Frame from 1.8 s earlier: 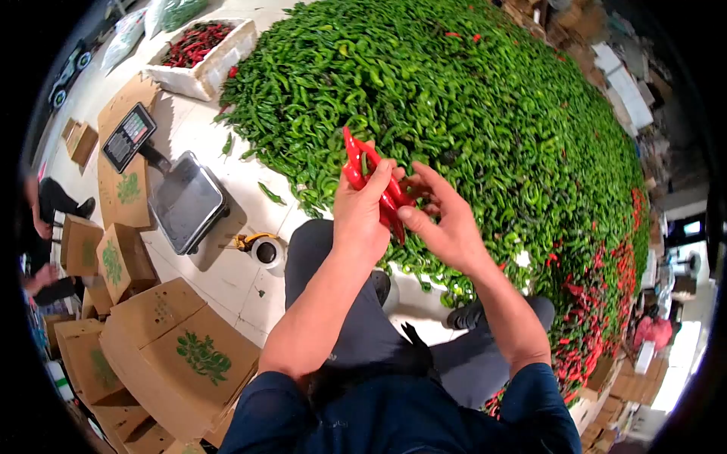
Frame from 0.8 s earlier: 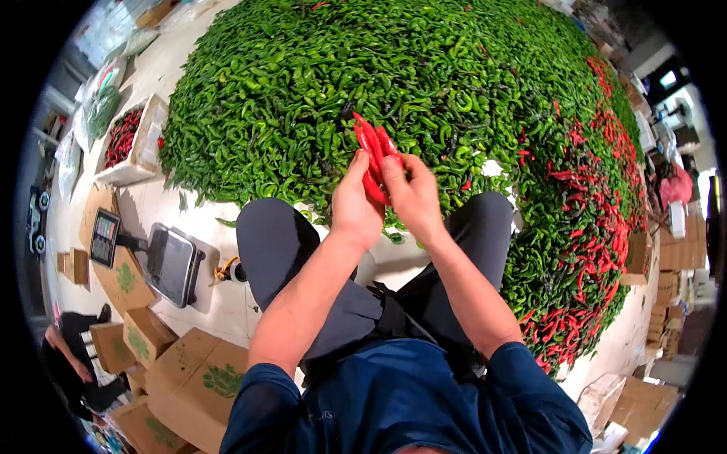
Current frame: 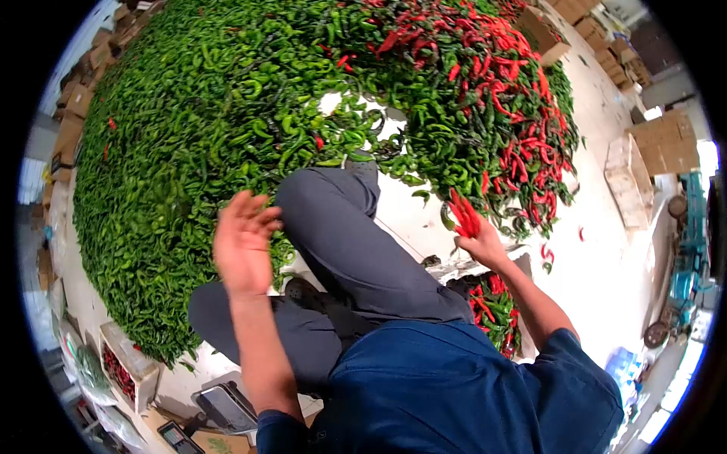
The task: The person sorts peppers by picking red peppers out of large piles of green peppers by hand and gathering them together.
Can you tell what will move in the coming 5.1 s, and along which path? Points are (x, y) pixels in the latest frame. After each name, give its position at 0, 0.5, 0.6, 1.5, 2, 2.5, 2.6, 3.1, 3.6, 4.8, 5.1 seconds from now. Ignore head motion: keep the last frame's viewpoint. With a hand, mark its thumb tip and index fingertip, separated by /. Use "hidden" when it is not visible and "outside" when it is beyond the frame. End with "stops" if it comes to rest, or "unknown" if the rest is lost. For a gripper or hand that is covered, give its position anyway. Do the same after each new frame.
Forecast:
bunch of red peppers: (463, 215) (509, 319) (503, 318) hidden hidden hidden hidden hidden hidden hidden hidden
small red pepper: hidden hidden hidden (324, 47) (324, 47) (324, 47) (324, 47) (324, 47) (323, 69) (327, 92) (327, 92)
left hand: (226, 215)/(246, 194) (205, 215)/(219, 206) (204, 214)/(218, 206) (235, 190)/(242, 189) (237, 193)/(244, 190) (255, 188)/(260, 190) (257, 190)/(262, 193) (263, 190)/(268, 192) (268, 178)/(274, 183) (320, 125)/(316, 132) (319, 136)/(320, 133)
right hand: (458, 238)/(460, 217) (509, 329)/(512, 318) (506, 334)/(511, 325) (341, 84)/(341, 62) (328, 53)/(322, 45) (330, 56)/(328, 49) (329, 55)/(330, 51) (328, 56)/(328, 51) (328, 77)/(327, 72) (328, 123)/(326, 123) (332, 124)/(329, 124)

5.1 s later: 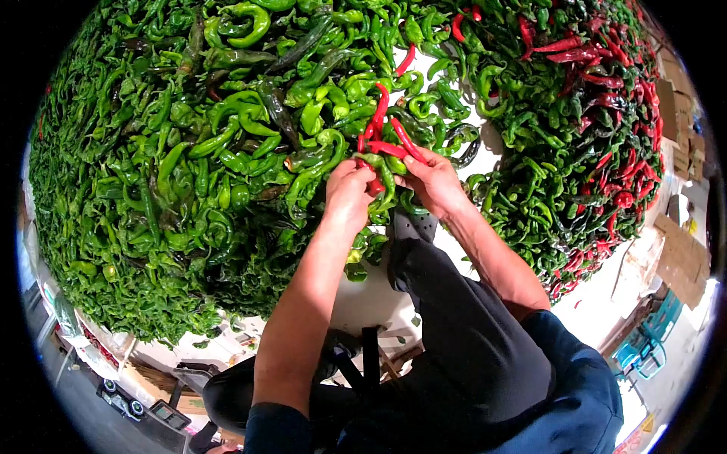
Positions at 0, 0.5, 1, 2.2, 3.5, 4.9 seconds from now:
bunch of red peppers: (389, 148) (398, 162) (331, 215) (317, 174) (343, 185) (346, 197)
long red pepper: (379, 110) (379, 110) (379, 110) (404, 129) hidden hidden
left hand: (374, 171)/(375, 157) (319, 207)/(310, 192) (339, 212)/(339, 198) (325, 174)/(324, 159) (370, 201)/(359, 185) (365, 206)/(359, 199)
right hand: (407, 155)/(397, 147) (412, 175)/(406, 167) (363, 232)/(364, 214) (398, 101)/(402, 102) (407, 48)/(410, 35) (427, 105)/(420, 100)

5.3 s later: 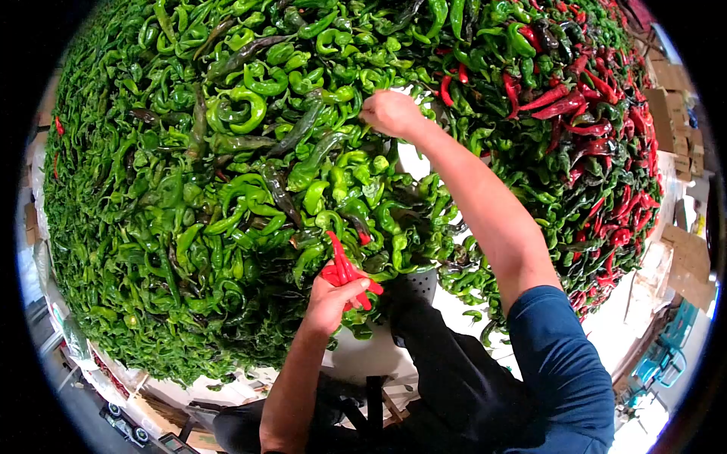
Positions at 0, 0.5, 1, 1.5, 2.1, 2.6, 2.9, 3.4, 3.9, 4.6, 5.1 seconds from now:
bunch of red peppers: (346, 274) (344, 277) (340, 275) (337, 276) (334, 275) (336, 260) (337, 263) (339, 255) (345, 231) (330, 262) (331, 265)
handful of curved red peppers: (445, 90) (445, 90) (445, 90) (438, 81) (427, 106) (413, 156) (409, 164) (405, 171) (390, 191) (478, 120) (463, 85)
small green pepper: hidden hidden hidden hidden hidden (448, 127) (435, 131) (425, 140) (403, 158) (405, 144) (407, 136)
left hand: (364, 282)/(359, 274) (360, 284)/(355, 277) (358, 283)/(354, 276) (355, 284)/(350, 278) (351, 283)/(345, 273) (354, 268)/(348, 256) (354, 270)/(350, 260) (358, 257)/(357, 245) (366, 230)/(361, 222) (347, 269)/(344, 257) (350, 272)/(350, 265)
right hand: (370, 115)/(371, 112) (371, 136)/(370, 127) (398, 170)/(401, 154) (434, 99)/(437, 92) (434, 133)/(429, 122) (428, 130)/(417, 133) (418, 135)/(405, 136) (416, 145)/(402, 150) (399, 163)/(383, 171) (444, 108)/(441, 100) (431, 82)/(429, 80)

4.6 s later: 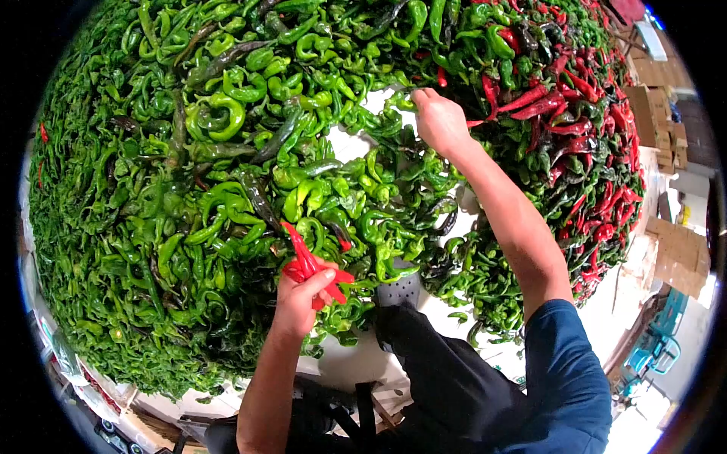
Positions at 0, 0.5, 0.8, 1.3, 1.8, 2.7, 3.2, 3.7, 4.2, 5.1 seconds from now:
bunch of red peppers: (311, 269) (313, 272) (314, 277) (318, 281) (314, 278) (318, 278) (305, 278) (305, 281) (309, 282) (296, 283)
handful of curved red peppers: (457, 123) (442, 88) (439, 120) (455, 120) (472, 121) (418, 103) (384, 202) (423, 203) (452, 130) (448, 135)
small green pepper: (384, 149) (385, 141) (386, 136) (429, 84) (484, 127) (409, 169) (371, 191) (426, 172) (436, 97) hidden
left hand: (329, 276)/(326, 264) (332, 278)/(332, 272) (332, 282)/(328, 275) (335, 287)/(331, 279) (333, 281)/(330, 276) (336, 282)/(335, 277) (322, 281)/(320, 273) (322, 284)/(319, 276) (326, 287)/(324, 279) (312, 287)/(309, 279)
right hand: (423, 112)/(420, 103) (410, 86)/(408, 84) (402, 127)/(399, 120) (432, 95)/(436, 74) (473, 130)/(480, 104) (418, 90)/(417, 88) (386, 187)/(380, 176) (413, 191)/(410, 183) (433, 120)/(444, 119) (447, 107)/(449, 105)

